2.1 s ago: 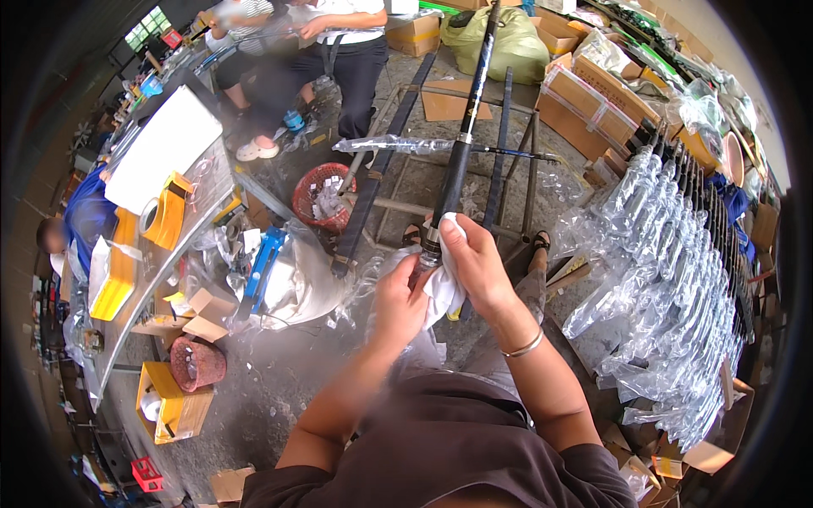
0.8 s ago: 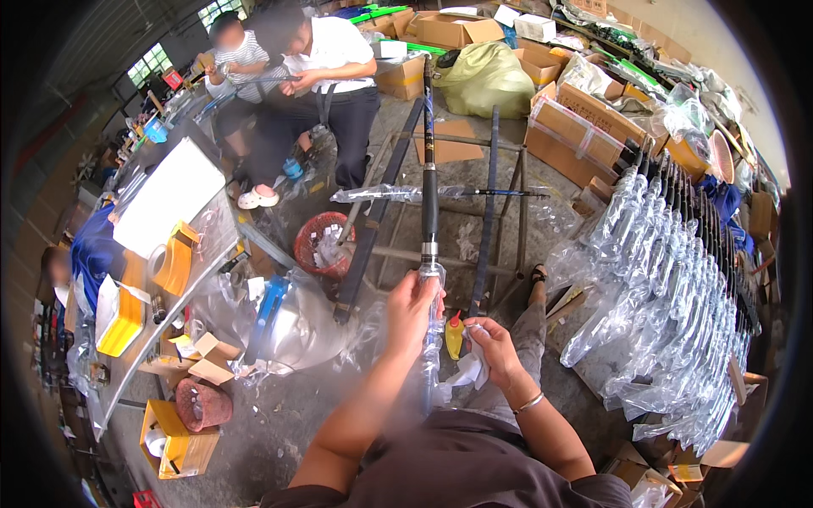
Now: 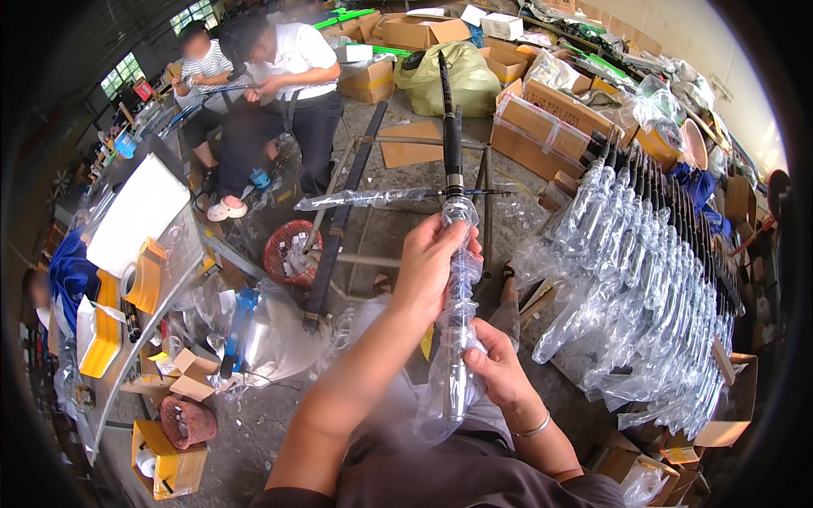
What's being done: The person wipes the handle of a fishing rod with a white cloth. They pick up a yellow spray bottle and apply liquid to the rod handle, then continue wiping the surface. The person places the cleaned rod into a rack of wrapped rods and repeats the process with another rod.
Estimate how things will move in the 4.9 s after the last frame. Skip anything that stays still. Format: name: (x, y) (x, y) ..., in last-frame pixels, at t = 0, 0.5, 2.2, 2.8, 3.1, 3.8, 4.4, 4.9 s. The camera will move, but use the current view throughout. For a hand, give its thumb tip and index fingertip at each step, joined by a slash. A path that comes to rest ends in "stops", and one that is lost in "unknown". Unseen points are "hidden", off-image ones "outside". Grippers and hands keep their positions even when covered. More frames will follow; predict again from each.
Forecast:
black fishing rod with plastic-wrapped handle: (455, 182) (458, 188) (645, 182) (723, 317) (719, 309) (716, 312) hidden hidden
white cloth: (473, 375) (473, 376) hidden hidden hidden hidden hidden (661, 358)
left hand: (463, 221)/(471, 223) (465, 229)/(472, 229) (464, 267)/(449, 218) (332, 328)/(327, 308) (329, 332)/(327, 314) (340, 346)/(341, 328) (364, 353)/(353, 337) (393, 260)/(387, 238)
right hand: (465, 353)/(450, 337) (461, 354)/(451, 343) (583, 355)/(590, 339) (705, 364)/(704, 374) (701, 355)/(701, 365) (697, 359)/(699, 367) (723, 351)/(719, 345) (693, 325)/(682, 322)

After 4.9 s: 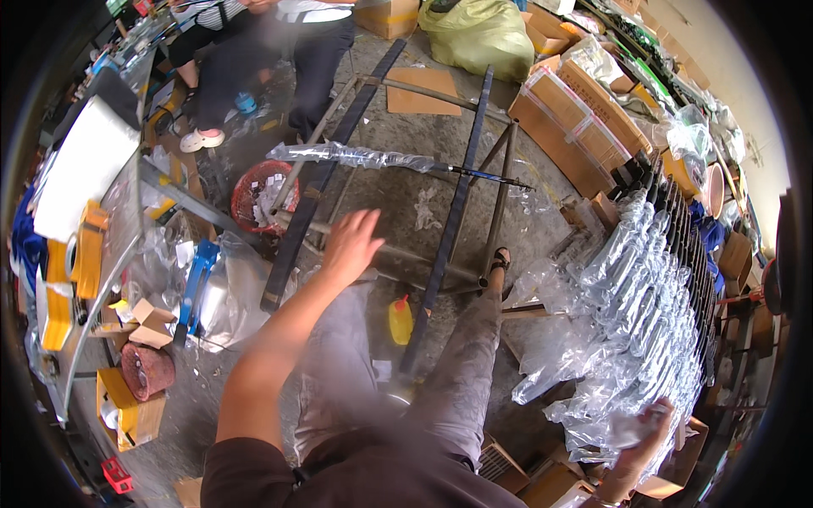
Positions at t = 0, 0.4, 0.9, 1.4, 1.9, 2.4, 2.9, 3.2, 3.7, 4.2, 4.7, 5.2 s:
blue and black fishing rod with plastic-wrapped handle: (404, 161) (404, 161) (398, 85) (231, 208) (238, 327) (278, 315) (272, 313) (272, 319) (279, 298) (294, 237) (364, 227) (395, 240)
white cloth: (631, 428) (513, 398) (496, 404) (463, 459) (448, 476) (421, 502) outside (458, 495) (479, 442) (384, 361) (319, 336) (366, 324)
left hand: (378, 242)/(375, 214) (426, 177)/(434, 156) (396, 102)/(391, 80) (253, 267)/(269, 246) (263, 379)/(275, 364) (298, 393)/(308, 371) (288, 380)/(304, 362) (302, 380)/(303, 352) (278, 364)/(308, 341) (295, 332)/(281, 304) (331, 335)/(299, 302) (344, 349)/(317, 312)
right hand: (671, 412)/(663, 402) (533, 368)/(522, 371) (505, 376)/(499, 373) (470, 440)/(468, 429) (444, 460)/(448, 446) (422, 497)/(427, 469) outside/(497, 465) outside/(492, 455) (503, 443)/(509, 398) (364, 346)/(364, 304) (347, 326)/(307, 306) (380, 321)/(373, 319)

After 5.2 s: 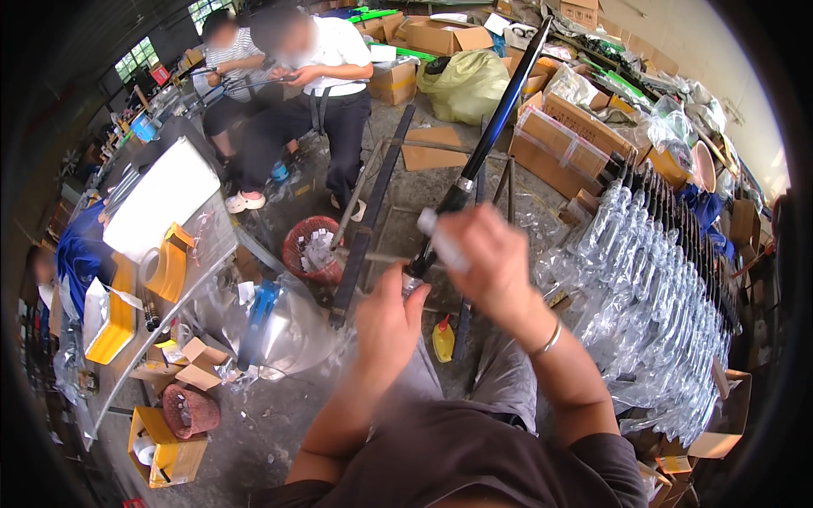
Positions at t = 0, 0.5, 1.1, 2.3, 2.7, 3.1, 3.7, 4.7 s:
blue and black fishing rod with plastic-wrapped handle: (446, 213) (433, 236) (438, 245) (458, 255) (461, 263) (458, 257) (458, 256) (462, 265)
white cloth: (442, 241) (488, 276) (506, 298) (455, 284) (493, 243) (452, 291) (461, 256) (493, 242)
left hand: (422, 289)/(405, 263) (422, 292)/(408, 271) (426, 296)/(416, 283) (437, 312)/(426, 293) (436, 314)/(422, 292) (428, 312)/(414, 287) (430, 313)/(417, 288) (441, 327)/(435, 303)
right hand: (447, 247)/(447, 228) (509, 227)/(474, 227) (522, 254)/(507, 260) (458, 278)/(463, 262) (476, 262)/(480, 248) (460, 277)/(466, 266) (464, 273)/(468, 262) (483, 253)/(488, 239)

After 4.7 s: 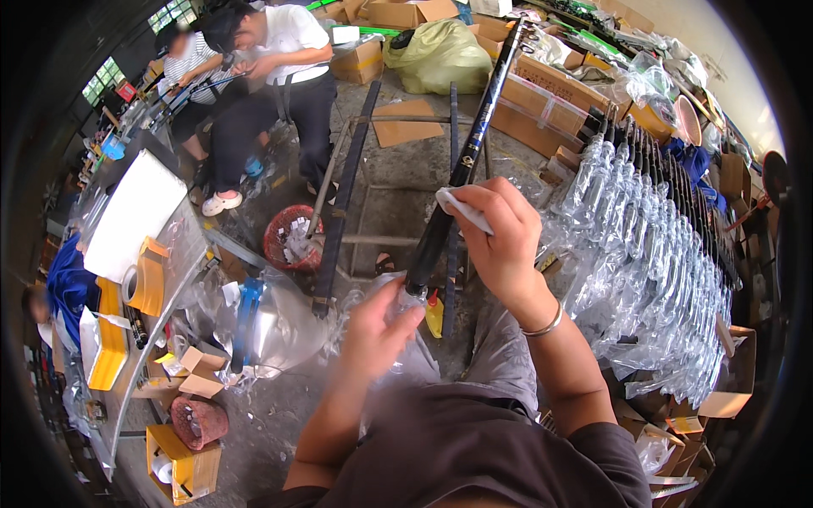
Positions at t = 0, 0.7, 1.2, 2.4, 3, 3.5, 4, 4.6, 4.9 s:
blue and black fishing rod with plastic-wrapped handle: (434, 239) (425, 241) (421, 237) (440, 259) (442, 253) (449, 250) (451, 244) (454, 250) (455, 243)
white cloth: (462, 210) (454, 217) (421, 280) (452, 215) (449, 232) (473, 225) (453, 245) (476, 232) (451, 252)
left hand: (418, 307)/(411, 281) (419, 312)/(409, 290) (397, 302)/(420, 304) (404, 314)/(434, 327) (432, 312)/(432, 301) (434, 316)/(427, 298) (425, 312)/(427, 287) (421, 312)/(414, 279) (414, 309)/(409, 277)
right hand: (453, 223)/(455, 207) (449, 234)/(439, 215) (433, 267)/(426, 255) (455, 242)/(452, 220) (453, 255)/(450, 239) (458, 240)/(463, 229) (457, 266)/(455, 254) (468, 238)/(474, 233) (457, 261)/(456, 250)

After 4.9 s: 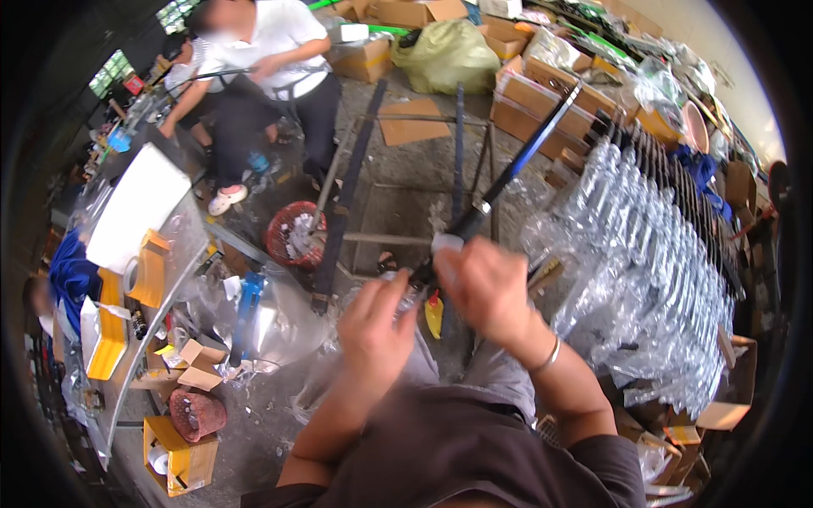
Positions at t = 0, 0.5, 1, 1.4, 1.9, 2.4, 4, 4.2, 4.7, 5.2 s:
blue and black fishing rod with plastic-wrapped handle: (452, 243) (449, 248) (445, 246) (446, 237) (444, 239) (441, 246) (423, 249) (418, 252) (411, 248) (373, 211)
white cloth: (447, 251) (442, 259) (431, 269) (464, 223) (469, 223) (458, 225) (492, 263) (480, 264) (470, 247) (434, 255)
left hand: (410, 308)/(405, 275) (412, 307)/(405, 279) (410, 304)/(403, 276) (407, 300)/(398, 269) (403, 304)/(397, 273) (406, 308)/(397, 278) (403, 314)/(389, 286) (398, 314)/(386, 284) (402, 313)/(385, 282) (392, 275)/(380, 257)
right hand: (453, 260)/(453, 249) (454, 256)/(454, 250) (446, 261)/(442, 252) (454, 240)/(454, 232) (460, 236)/(463, 222) (457, 244)/(459, 233) (526, 213)/(488, 210) (515, 214)/(477, 211) (504, 211)/(474, 200) (470, 228)/(460, 209)

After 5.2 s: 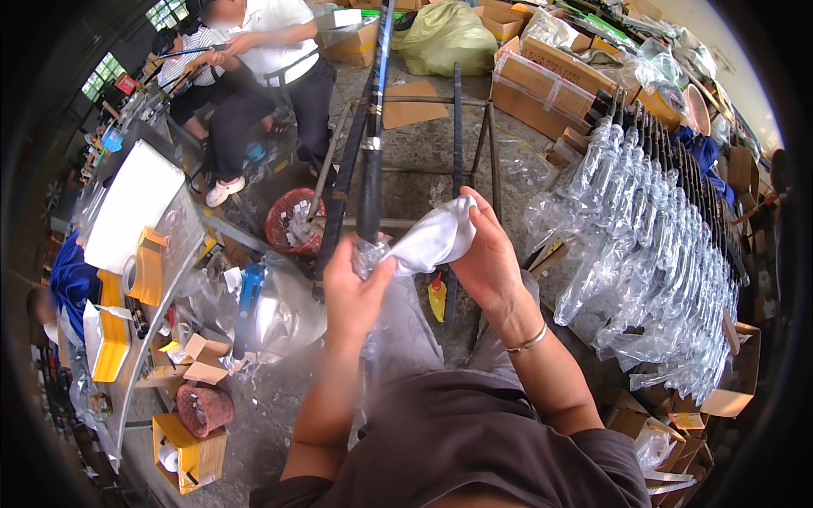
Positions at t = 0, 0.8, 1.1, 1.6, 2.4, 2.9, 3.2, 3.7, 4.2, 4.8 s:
blue and black fishing rod with plastic-wrapped handle: (370, 194) (372, 197) (396, 210) (407, 227) (432, 242) (431, 241) (435, 241) (440, 238) (441, 209) (420, 244)
white cloth: (434, 237) (465, 266) (478, 245) (427, 236) (458, 203) (440, 231) (461, 206) (456, 220) (452, 225) (425, 270)
left hand: (392, 260)/(379, 242) (387, 259)/(374, 241) (404, 277)/(390, 246) (391, 277)/(412, 279) (417, 297)/(424, 295) (422, 291)/(426, 287) (406, 285)/(419, 277) (426, 301)/(416, 274) (436, 276)/(428, 253) (428, 304)/(421, 288)
right hand: (471, 209)/(460, 189) (470, 238)/(470, 239) (465, 220)/(477, 209) (430, 256)/(412, 229) (458, 237)/(439, 214) (454, 256)/(438, 228) (458, 246)/(447, 218) (466, 250)/(450, 225) (463, 251)/(443, 219) (438, 289)/(414, 263)

